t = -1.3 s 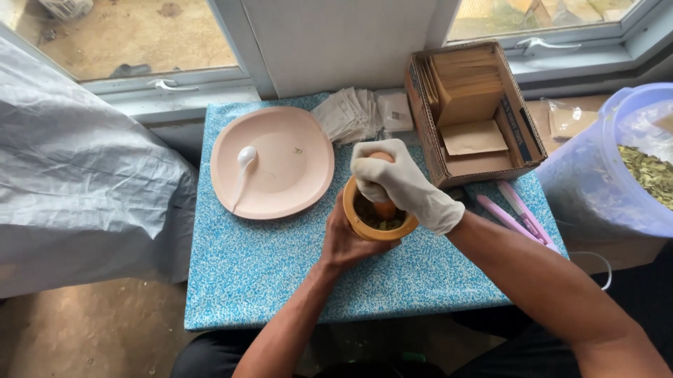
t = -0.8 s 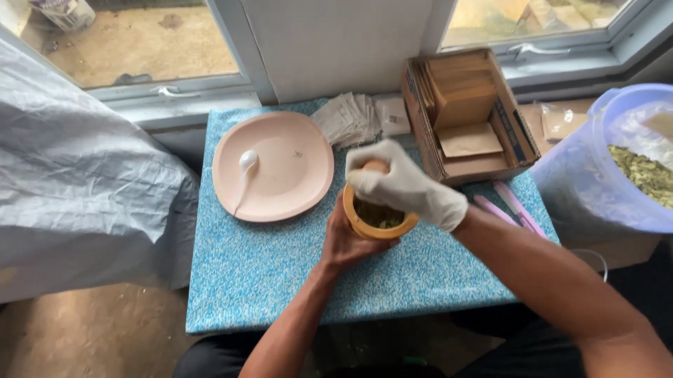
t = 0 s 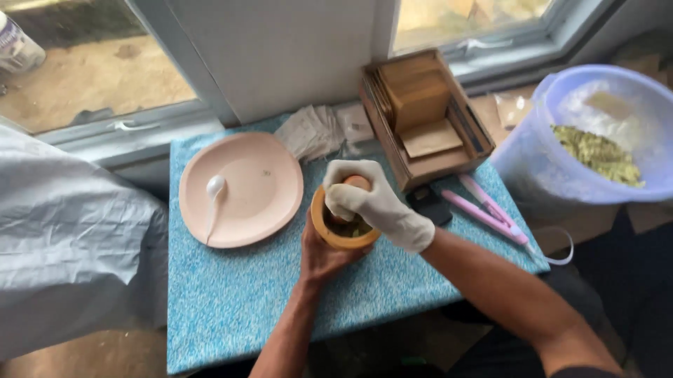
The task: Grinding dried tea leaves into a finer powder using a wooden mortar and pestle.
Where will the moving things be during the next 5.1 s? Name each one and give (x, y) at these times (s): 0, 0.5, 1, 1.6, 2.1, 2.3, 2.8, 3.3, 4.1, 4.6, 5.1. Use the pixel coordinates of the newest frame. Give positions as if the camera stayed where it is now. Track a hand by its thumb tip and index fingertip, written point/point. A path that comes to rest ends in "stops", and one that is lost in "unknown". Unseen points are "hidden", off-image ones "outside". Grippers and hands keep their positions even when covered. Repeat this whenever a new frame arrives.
wooden mortar: (343, 219) (357, 214) (353, 213) (354, 213) (354, 213) (354, 213) (353, 213) (354, 214) (355, 213) (353, 214) (345, 216)
wooden pestle: (350, 197) (359, 193) (381, 180) (407, 190) (409, 197) (410, 198) (413, 199) (415, 202) (330, 122) (329, 126) (364, 210)
left hand: (376, 244)/(328, 189) (377, 246)/(334, 188) (370, 248)/(331, 190) (372, 247)/(335, 190) (371, 247)/(334, 190) (371, 249)/(334, 191) (368, 251)/(331, 190) (369, 249)/(330, 191) (373, 247)/(329, 187) (366, 252)/(328, 190) (369, 253)/(297, 193)
right hand: (325, 192)/(330, 204) (346, 187)/(348, 168) (395, 168)/(393, 169) (445, 166)/(432, 170) (449, 178)/(432, 180) (450, 181)/(434, 182) (451, 186)/(440, 185) (454, 189)/(442, 186) (366, 128)/(350, 114) (369, 117)/(354, 108) (368, 204)/(365, 199)

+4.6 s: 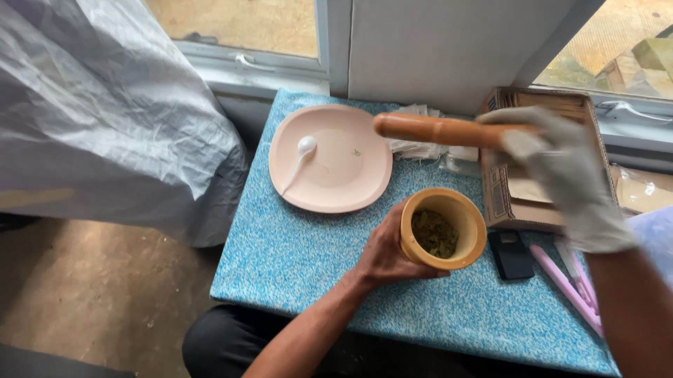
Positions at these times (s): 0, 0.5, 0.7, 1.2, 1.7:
wooden mortar: (442, 229) (437, 229) (433, 227) (439, 225) (341, 244)
wooden pestle: (454, 131) (476, 234) (444, 244) (442, 255) (335, 266)
left hand: (443, 272)/(422, 195) (446, 276)/(397, 189) (443, 270)/(398, 194) (441, 271)/(409, 193) (355, 287)/(311, 221)
right hand: (507, 137)/(490, 122) (483, 230)/(481, 224) (440, 234)/(466, 251) (442, 295)/(429, 229) (435, 186)/(429, 202)

